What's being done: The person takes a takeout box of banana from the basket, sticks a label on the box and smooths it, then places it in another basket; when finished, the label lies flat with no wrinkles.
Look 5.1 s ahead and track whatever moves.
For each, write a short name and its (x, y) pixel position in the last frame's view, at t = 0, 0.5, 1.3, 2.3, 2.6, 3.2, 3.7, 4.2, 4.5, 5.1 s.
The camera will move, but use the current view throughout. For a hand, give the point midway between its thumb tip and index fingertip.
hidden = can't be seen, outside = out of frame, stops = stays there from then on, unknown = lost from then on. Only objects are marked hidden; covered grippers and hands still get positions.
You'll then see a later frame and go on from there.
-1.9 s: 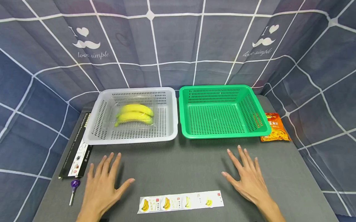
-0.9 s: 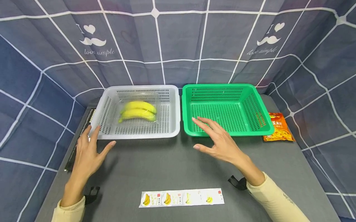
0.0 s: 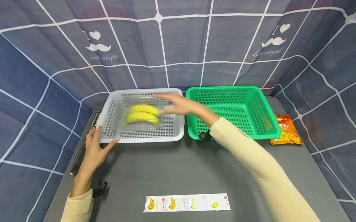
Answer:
clear plastic box of bananas: (142, 114) (142, 114) (141, 114) (141, 109) (143, 104) (159, 113) (170, 135) (176, 162) (181, 170) (184, 167)
right hand: (154, 104) (152, 106) (150, 108) (153, 102) (160, 97) (182, 105) (198, 128) (207, 153) (207, 163) (207, 161)

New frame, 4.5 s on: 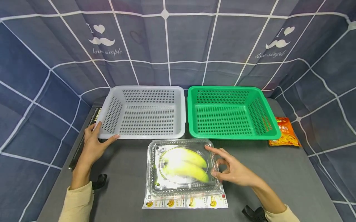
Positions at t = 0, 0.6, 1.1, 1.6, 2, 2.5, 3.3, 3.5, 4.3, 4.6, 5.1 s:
white backing strip of banana labels: (185, 202) (185, 202) (185, 202) (185, 202) (185, 202) (185, 202) (184, 198) (184, 197) (178, 202) (176, 187) (190, 160)
white banana label sticker: (196, 202) (196, 202) (196, 202) (196, 202) (196, 202) (196, 202) (195, 197) (195, 195) (190, 201) (189, 194) (199, 167)
left hand: (104, 129) (103, 129) (104, 129) (104, 129) (115, 147) (137, 197) (150, 212) (150, 212) (146, 210) (151, 178) (163, 144)

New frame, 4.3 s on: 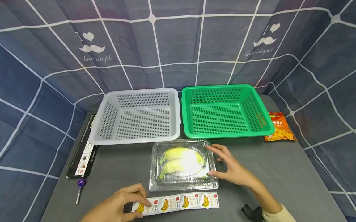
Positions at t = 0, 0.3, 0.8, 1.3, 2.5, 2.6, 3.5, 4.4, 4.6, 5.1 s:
white backing strip of banana labels: (177, 203) (174, 189) (187, 160) (184, 152) (185, 145) (186, 146) (184, 141) (195, 135) stops
white banana label sticker: (190, 201) (187, 194) (196, 166) (194, 159) (187, 147) (188, 148) (186, 145) (179, 163) stops
left hand: (146, 213) (148, 181) (159, 145) (156, 138) (177, 157) (177, 157) (174, 151) (170, 160) (174, 163) (174, 164)
right hand: (208, 161) (207, 160) (202, 159) (195, 162) (189, 145) (188, 145) (189, 145) (198, 139) stops

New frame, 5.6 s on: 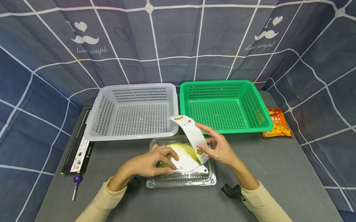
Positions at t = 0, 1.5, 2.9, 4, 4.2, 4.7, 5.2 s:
white backing strip of banana labels: (193, 133) (185, 154) (173, 159) (167, 178) (167, 190) (157, 196) (154, 194)
left hand: (173, 173) (166, 160) (150, 162) (141, 187) (139, 194) (134, 199) (135, 196)
right hand: (197, 137) (190, 156) (198, 159) (203, 157) (201, 158) stops

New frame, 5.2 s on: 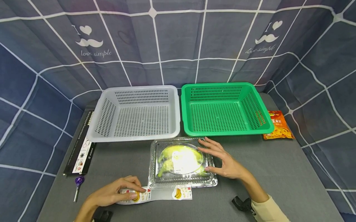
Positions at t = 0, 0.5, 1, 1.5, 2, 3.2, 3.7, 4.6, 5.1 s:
clear plastic box of bananas: (182, 162) (182, 162) (182, 162) (182, 162) (183, 162) (177, 167) (190, 135) (216, 102) (217, 108)
white banana label sticker: (178, 162) (178, 162) (178, 162) (178, 162) (180, 161) (175, 168) (188, 136) (215, 99) (218, 107)
left hand: (137, 196) (140, 198) (138, 188) (149, 160) (157, 157) (145, 159) (159, 127) (194, 93) (202, 98)
right hand: (201, 161) (201, 161) (202, 161) (226, 140) (250, 121) stops

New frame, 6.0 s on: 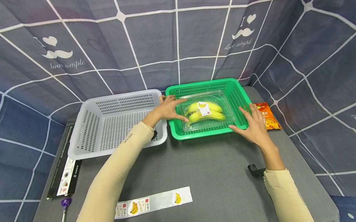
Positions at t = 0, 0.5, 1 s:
left hand: (186, 110) (186, 110) (178, 110)

